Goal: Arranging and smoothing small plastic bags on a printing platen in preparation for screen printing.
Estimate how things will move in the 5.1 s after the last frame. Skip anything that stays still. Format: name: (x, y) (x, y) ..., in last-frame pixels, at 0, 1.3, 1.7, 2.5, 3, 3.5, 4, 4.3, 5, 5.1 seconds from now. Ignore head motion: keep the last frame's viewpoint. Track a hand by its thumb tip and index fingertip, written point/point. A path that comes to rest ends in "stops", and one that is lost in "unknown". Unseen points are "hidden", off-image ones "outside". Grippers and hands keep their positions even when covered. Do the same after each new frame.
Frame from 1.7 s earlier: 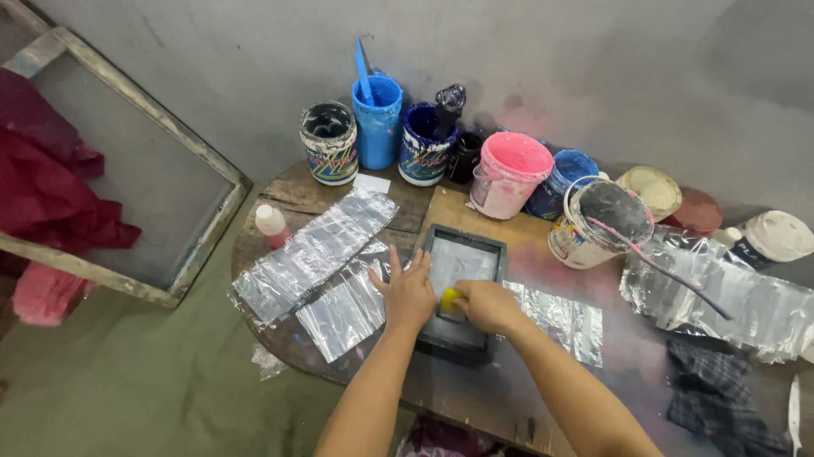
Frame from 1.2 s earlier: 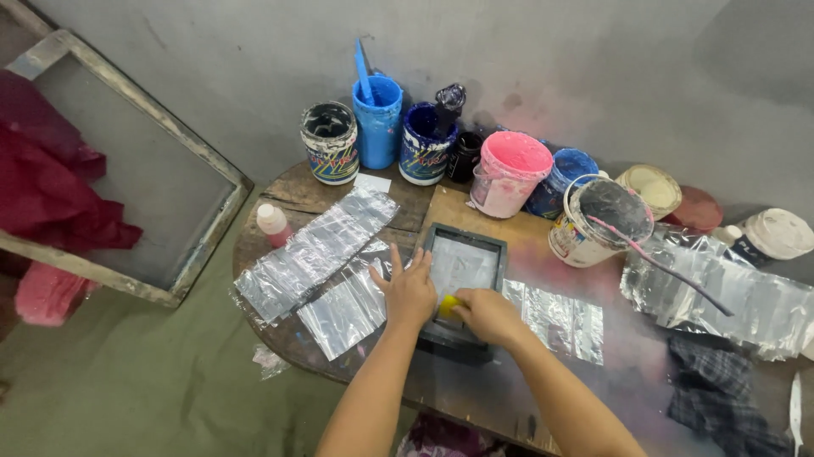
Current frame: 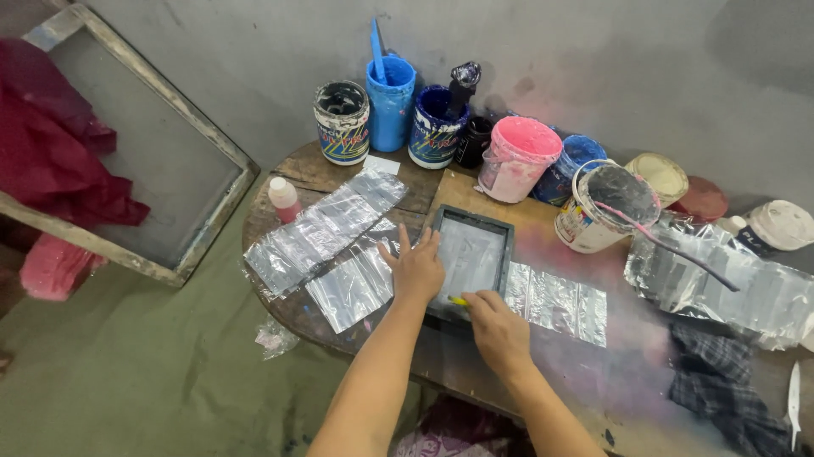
yellow squeegee: (458, 301) (459, 309) (489, 260) (479, 232) (475, 238) (481, 240) (478, 234) (476, 242) (466, 267) (466, 267)
right hand: (473, 306)/(467, 297) (471, 314)/(463, 305) (497, 259)/(495, 251) (486, 231)/(490, 225) (482, 238)/(482, 229) (487, 240)/(488, 232) (483, 232)/(484, 225) (482, 240)/(480, 231) (472, 265)/(468, 256) (472, 265)/(468, 256)

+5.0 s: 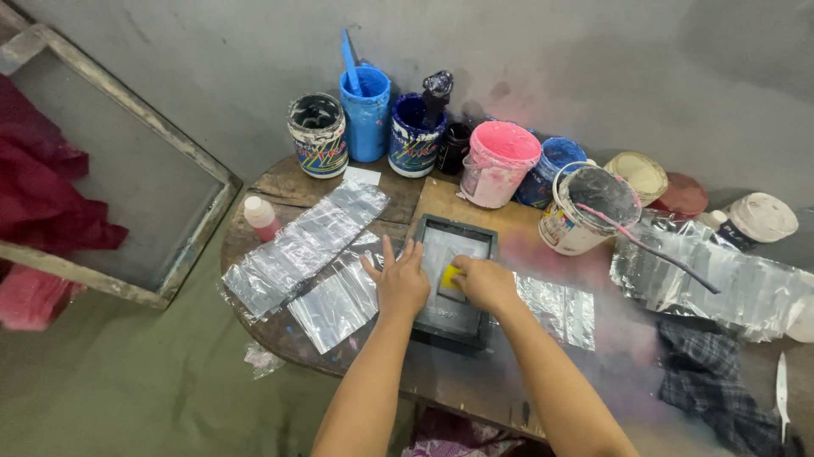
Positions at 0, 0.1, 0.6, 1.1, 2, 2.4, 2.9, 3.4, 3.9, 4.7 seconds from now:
yellow squeegee: (452, 279) (452, 279) (446, 294) (444, 325) (441, 322) (448, 323) (448, 323) (450, 324) (481, 272) (464, 243)
right hand: (457, 277)/(453, 267) (458, 277)/(453, 267) (452, 296)/(449, 285) (449, 334)/(448, 333) (452, 329)/(453, 326) (457, 331)/(459, 329) (458, 326)/(457, 327) (460, 330)/(460, 325) (494, 270)/(492, 262) (473, 238)/(475, 235)

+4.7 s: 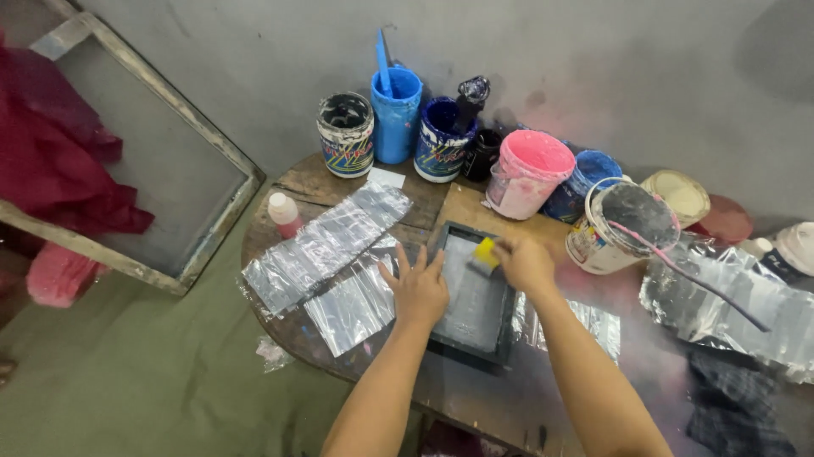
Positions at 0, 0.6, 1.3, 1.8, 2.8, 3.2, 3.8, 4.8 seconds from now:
yellow squeegee: (486, 254) (486, 251) (485, 255) (484, 255) (476, 274) (467, 301) (468, 300) (465, 335)
right hand: (496, 250)/(497, 246) (493, 246)/(495, 242) (492, 250)/(492, 246) (491, 254)/(491, 249) (480, 269)/(482, 263) (473, 296)/(473, 291) (474, 294)/(474, 290) (477, 348)/(480, 326)

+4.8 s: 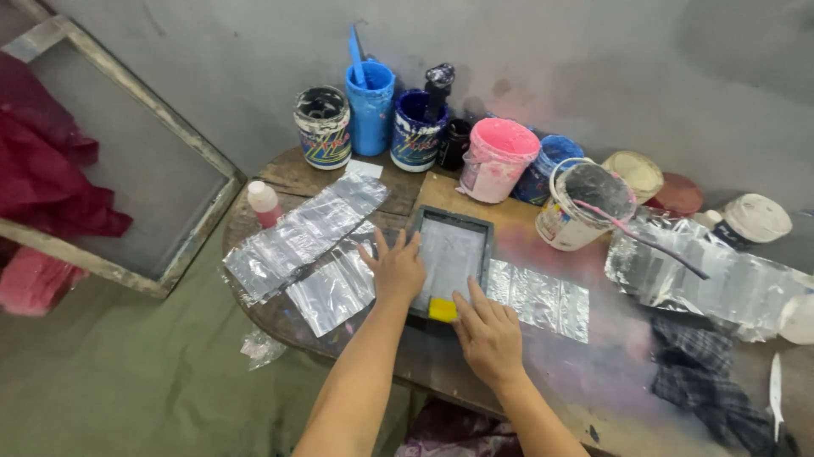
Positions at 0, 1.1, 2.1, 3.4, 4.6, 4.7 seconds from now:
yellow squeegee: (443, 310) (443, 310) (443, 310) (440, 305) (412, 299) (402, 299)
small black screen-printing frame: (449, 269) (446, 268) (447, 268) (446, 264) (419, 258) (408, 254)
left hand: (413, 253)/(417, 234) (417, 248)/(402, 228) (417, 247)/(408, 228) (416, 246)/(406, 227) (386, 241)/(379, 226) (376, 242)/(368, 234)
right hand: (454, 317)/(455, 296) (538, 328)/(541, 308) (541, 326)/(542, 309) (543, 326)/(543, 311) (543, 327)/(546, 305) (544, 326)/(549, 305)

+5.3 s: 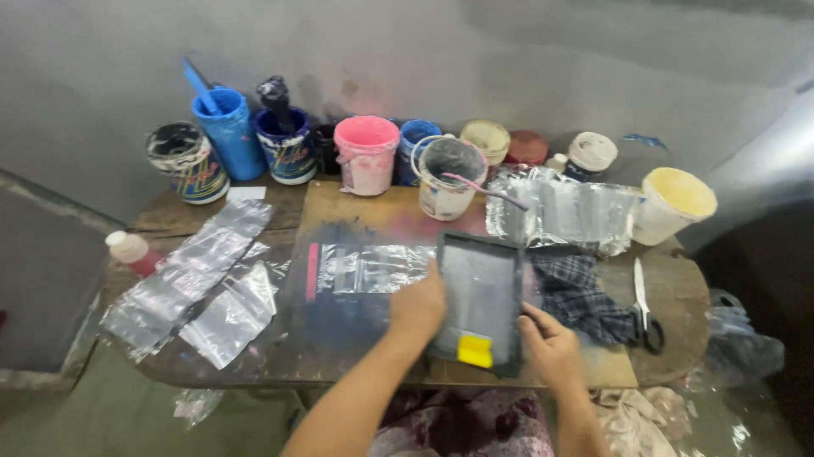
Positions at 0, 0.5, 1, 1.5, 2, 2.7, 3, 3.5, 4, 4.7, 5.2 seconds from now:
yellow squeegee: (474, 350) (515, 369) (561, 365) stops
small black screen-printing frame: (477, 303) (511, 322) (557, 320) (564, 305) stops
dark plaid cloth: (575, 294) (574, 283) (582, 277) (407, 293) (452, 290) (463, 283) (460, 295) (453, 302) (423, 244) (374, 266) (372, 267)
left hand: (437, 289)/(429, 266) (474, 309)/(467, 284) (529, 286)/(509, 258) (383, 275)/(390, 283) (451, 312)/(444, 283) (435, 306)/(425, 275) (456, 302)/(454, 286) (460, 306)/(462, 300) (408, 310)/(394, 289) (413, 310)/(377, 282) (414, 311)/(380, 284)
right hand: (523, 321)/(521, 307) (572, 302)/(574, 297) (601, 299)/(596, 286) (440, 279)/(436, 268) (462, 286)/(462, 282) (466, 290)/(469, 282) (465, 296)/(460, 300) (467, 299)/(458, 280) (424, 252)/(411, 233) (384, 245)/(371, 246) (382, 253)/(377, 255)

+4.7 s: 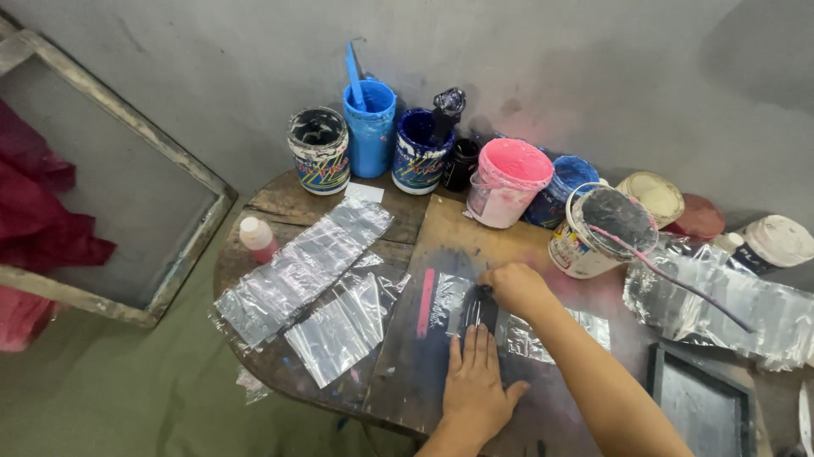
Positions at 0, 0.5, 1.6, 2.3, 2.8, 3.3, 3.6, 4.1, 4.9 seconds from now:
dark plaid cloth: (480, 308) (481, 313) (471, 310) (474, 310) (479, 293) (476, 319) (485, 312) (514, 303) (503, 322)
left hand: (527, 381)/(488, 334) (527, 382)/(490, 336) (526, 382)/(489, 335) (523, 381)/(489, 335) (524, 380)/(491, 336) (523, 383)/(488, 335) (521, 381)/(497, 333) (501, 386)/(470, 340) (504, 393)/(477, 340)
right hand: (497, 290)/(480, 285) (497, 301)/(489, 300) (474, 316)/(472, 308) (470, 305)/(479, 295) (471, 281)/(486, 283) (470, 326)/(479, 322) (478, 316)/(483, 313) (505, 306)/(523, 311) (495, 318)/(502, 314)

